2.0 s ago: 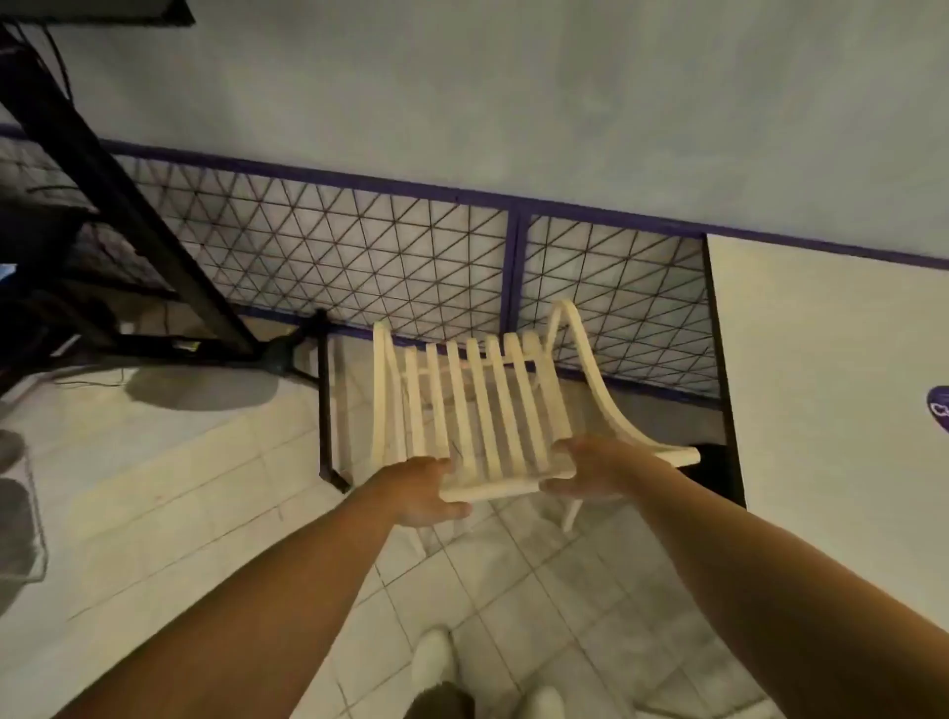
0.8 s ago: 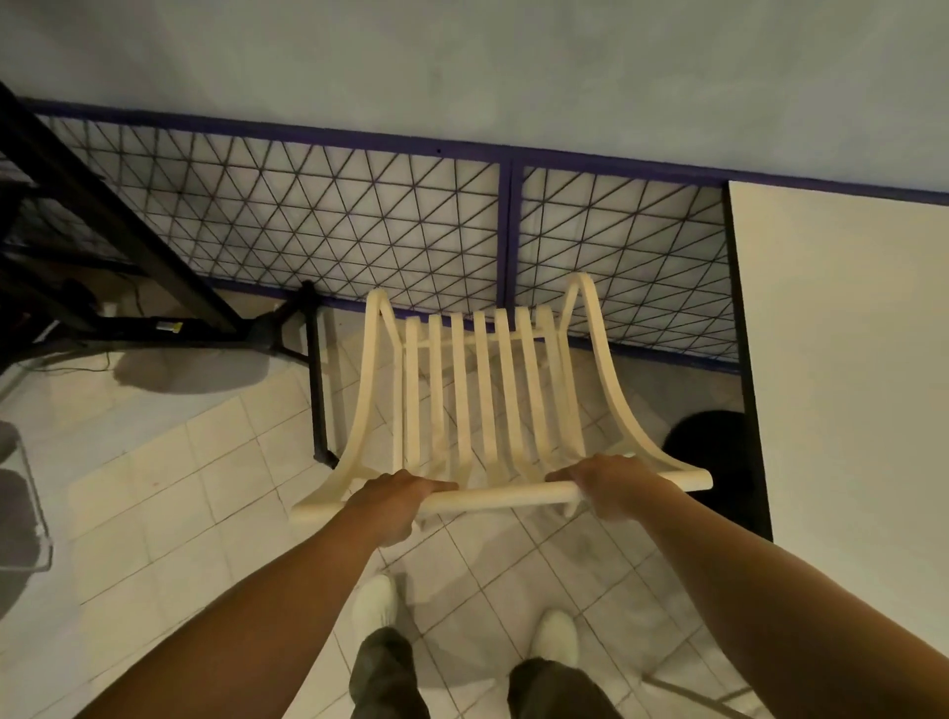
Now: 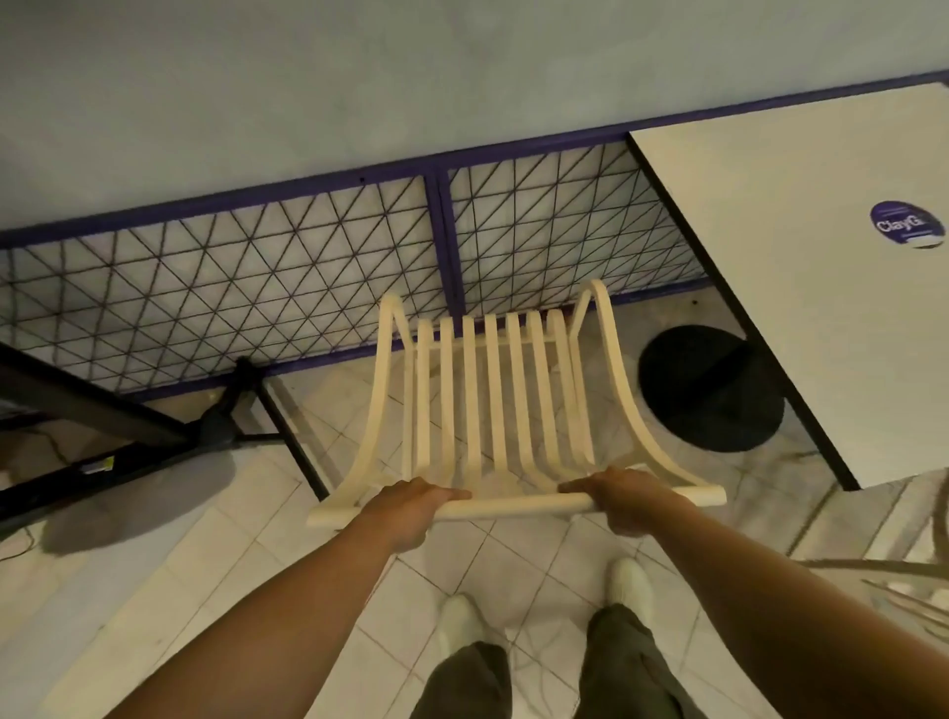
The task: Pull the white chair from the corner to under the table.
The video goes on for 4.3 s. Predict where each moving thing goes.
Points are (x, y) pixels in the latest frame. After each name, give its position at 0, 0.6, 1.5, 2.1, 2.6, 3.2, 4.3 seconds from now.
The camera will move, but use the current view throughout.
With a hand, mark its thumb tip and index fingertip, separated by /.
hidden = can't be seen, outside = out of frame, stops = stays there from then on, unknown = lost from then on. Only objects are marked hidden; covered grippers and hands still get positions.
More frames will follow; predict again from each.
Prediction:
white slatted armchair: (497, 415) (506, 415) (506, 410) (527, 415) (531, 414) (524, 408) (492, 387)
left hand: (413, 517)/(473, 487) (430, 528)/(467, 485) (394, 499)/(453, 474) (405, 458)/(460, 457) (410, 466)/(458, 458) (402, 452)/(457, 451) (372, 403)/(417, 410)
right hand: (600, 513)/(557, 480) (600, 522)/(555, 480) (580, 533)/(544, 489) (557, 555)/(534, 508) (541, 560)/(535, 506) (550, 559)/(529, 500) (465, 519)/(471, 471)

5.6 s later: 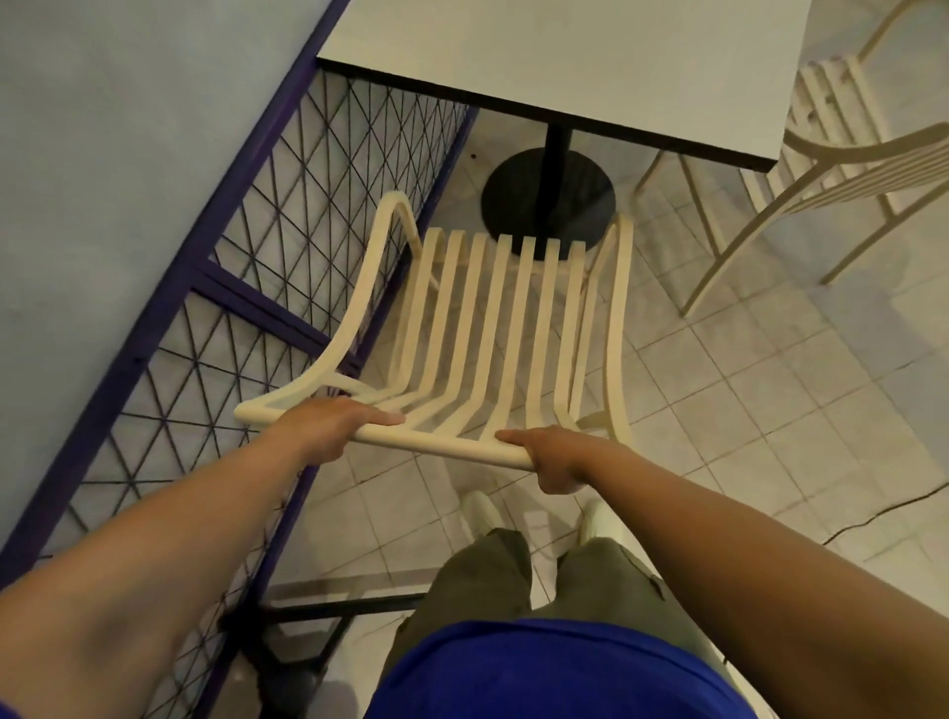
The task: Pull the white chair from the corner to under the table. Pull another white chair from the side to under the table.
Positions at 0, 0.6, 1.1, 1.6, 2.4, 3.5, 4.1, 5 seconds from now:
white slatted armchair: (486, 341) (475, 334) (472, 341) (466, 344) (467, 347) (475, 336) stops
left hand: (343, 428)/(406, 410) (312, 419)/(365, 403) (298, 419)/(365, 403) (281, 417)/(348, 404) (357, 433)/(358, 408) (716, 494)/(668, 457) outside/(901, 444) outside
right hand: (542, 478)/(496, 426) (490, 483)/(460, 427) (483, 486)/(444, 429) (460, 498)/(425, 433) (422, 466)/(438, 429) (737, 491)/(722, 458) outside/(944, 458) outside

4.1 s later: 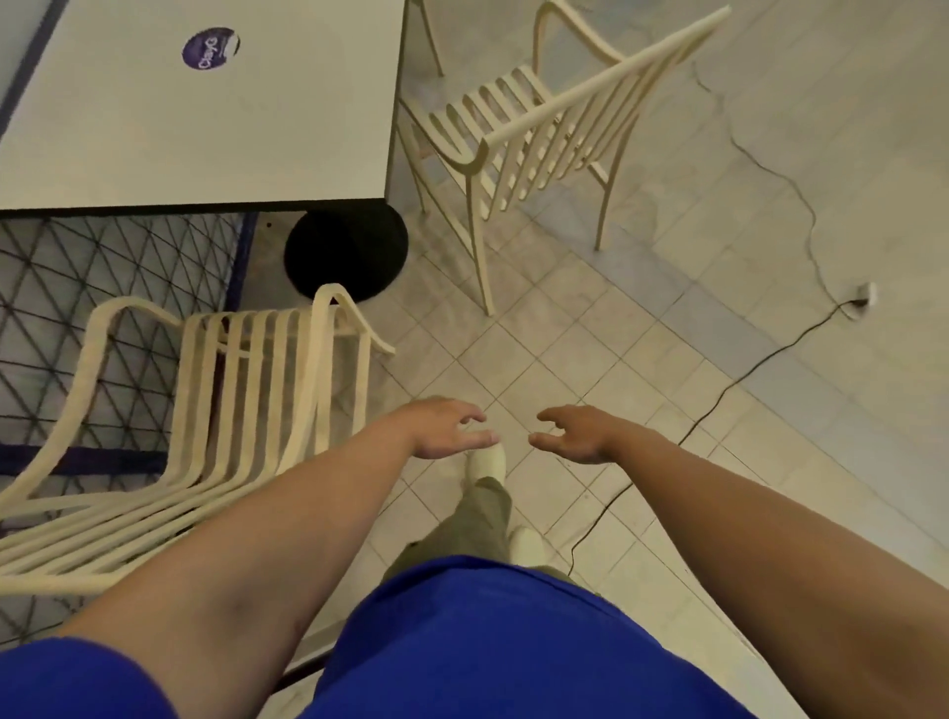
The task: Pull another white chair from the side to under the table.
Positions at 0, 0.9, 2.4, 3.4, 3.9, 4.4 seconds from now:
left hand: (501, 435)/(484, 416) (620, 206)/(588, 215) (559, 132)/(567, 113) (582, 131)/(589, 104) (614, 124)/(608, 98) (619, 127)/(608, 104)
right hand: (526, 436)/(539, 412) (632, 218)/(636, 212) (644, 87)/(599, 96) (663, 68)/(623, 90) (670, 48)/(634, 71) (678, 35)/(641, 57)

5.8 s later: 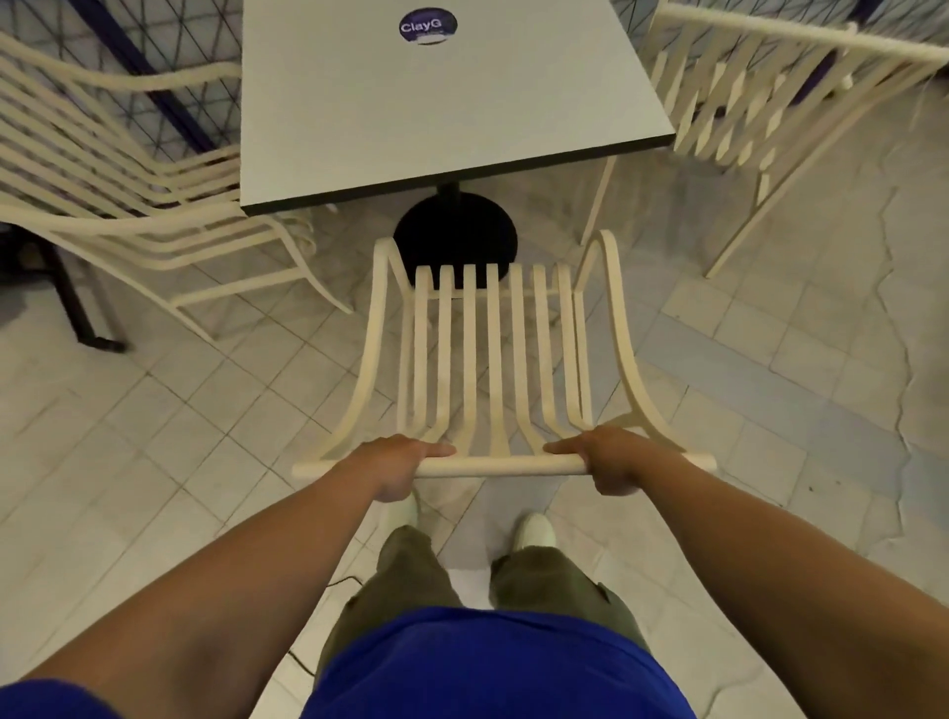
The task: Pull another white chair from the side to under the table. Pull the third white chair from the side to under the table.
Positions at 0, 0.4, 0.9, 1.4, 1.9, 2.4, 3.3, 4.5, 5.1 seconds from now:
white slatted armchair: (494, 368) (494, 370) (496, 370) (494, 372) (490, 368) (490, 368) (489, 361) (455, 329) (455, 329)
left hand: (402, 473)/(454, 441) (415, 485)/(465, 446) (416, 483)/(465, 446) (443, 489)/(489, 445) (436, 481)/(486, 438) (434, 482)/(484, 437) (521, 462)/(492, 438) (814, 605)/(762, 546) outside/(902, 493)
right hand: (596, 477)/(545, 441) (612, 472)/(557, 437) (624, 470)/(571, 435) (650, 450)/(587, 424) (640, 449)/(579, 420) (636, 448)/(575, 420) (589, 440)/(579, 418) (868, 600)/(857, 565) outside

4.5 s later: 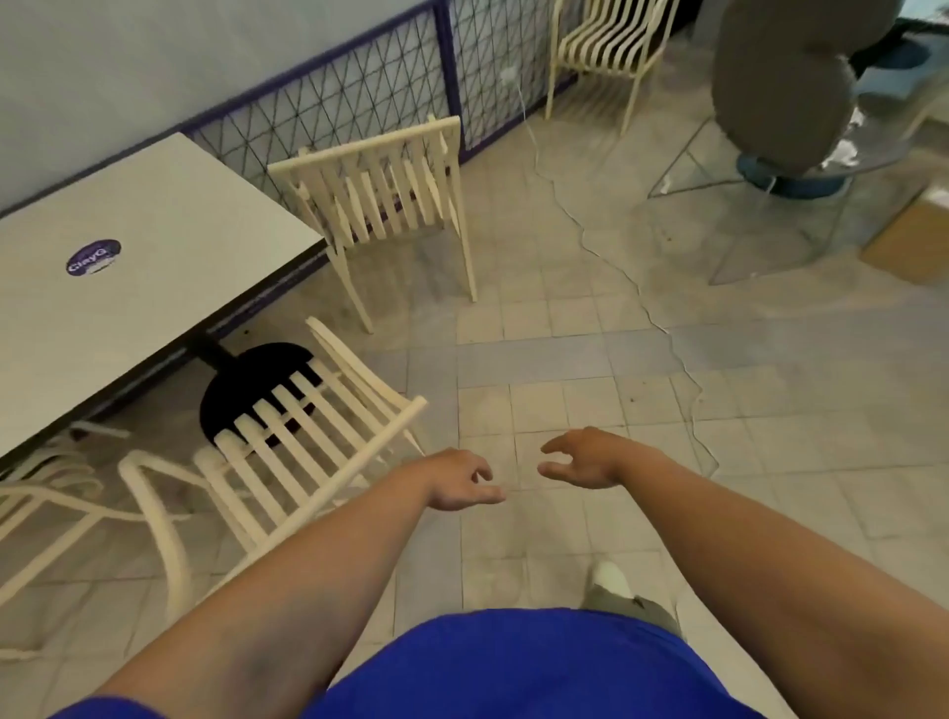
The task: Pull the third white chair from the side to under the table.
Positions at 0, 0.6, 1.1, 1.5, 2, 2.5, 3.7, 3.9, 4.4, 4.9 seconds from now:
left hand: (509, 493)/(487, 476) (576, 376)/(553, 379) (491, 248)/(475, 263) (445, 198)/(431, 215) (381, 129)/(365, 126) (337, 170)/(342, 166) (392, 165)/(397, 152) (398, 164)/(402, 151) (398, 164)/(402, 155) (407, 168)/(407, 155)
right hand: (537, 464)/(545, 444) (590, 353)/(586, 347) (509, 237)/(509, 240) (457, 182)/(457, 189) (397, 115)/(390, 116) (407, 147)/(387, 145) (450, 114)/(426, 126) (453, 114)/(429, 125) stops

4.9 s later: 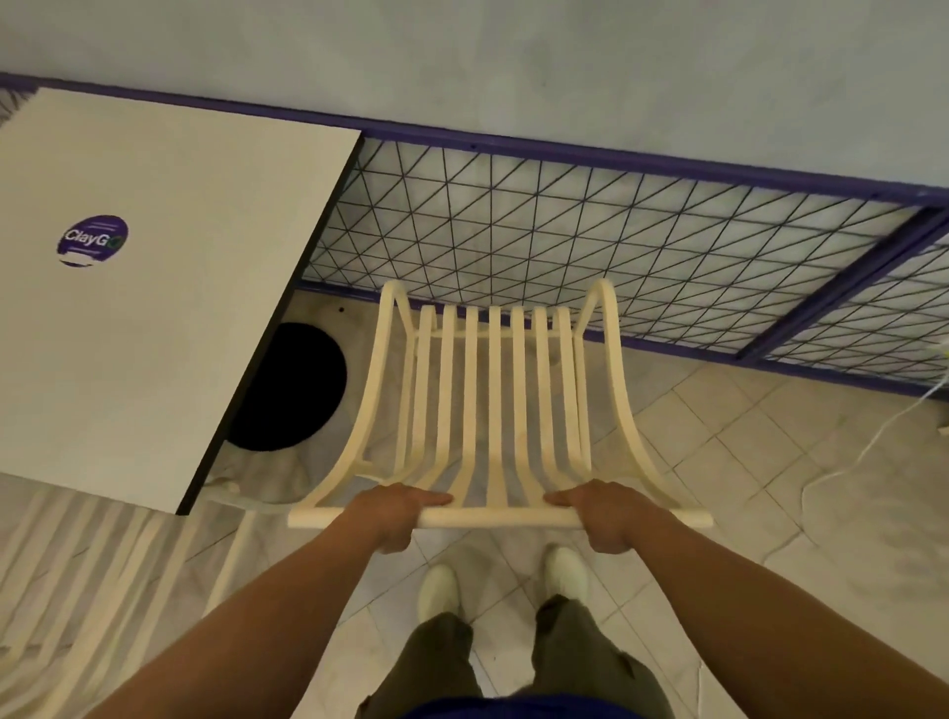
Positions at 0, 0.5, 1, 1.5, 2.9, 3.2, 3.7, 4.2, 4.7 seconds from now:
white slatted armchair: (494, 412) (473, 411) (475, 413) (475, 409) (478, 412) (477, 410) (491, 392) (486, 372) (484, 373)
left hand: (400, 528)/(451, 489) (450, 551)/(479, 498) (490, 554)/(495, 500) (473, 560)/(493, 501) (593, 510)/(566, 461) (585, 521)/(569, 459) (613, 479)/(590, 427) (623, 411)/(597, 374) (622, 411)/(594, 371)
right hand: (593, 533)/(544, 490) (627, 485)/(568, 464) (635, 478)/(583, 455) (639, 472)/(583, 453) (668, 375)/(623, 382) (665, 387)/(615, 385) (674, 339)/(627, 356) (659, 267)/(623, 297) (651, 261)/(613, 295)

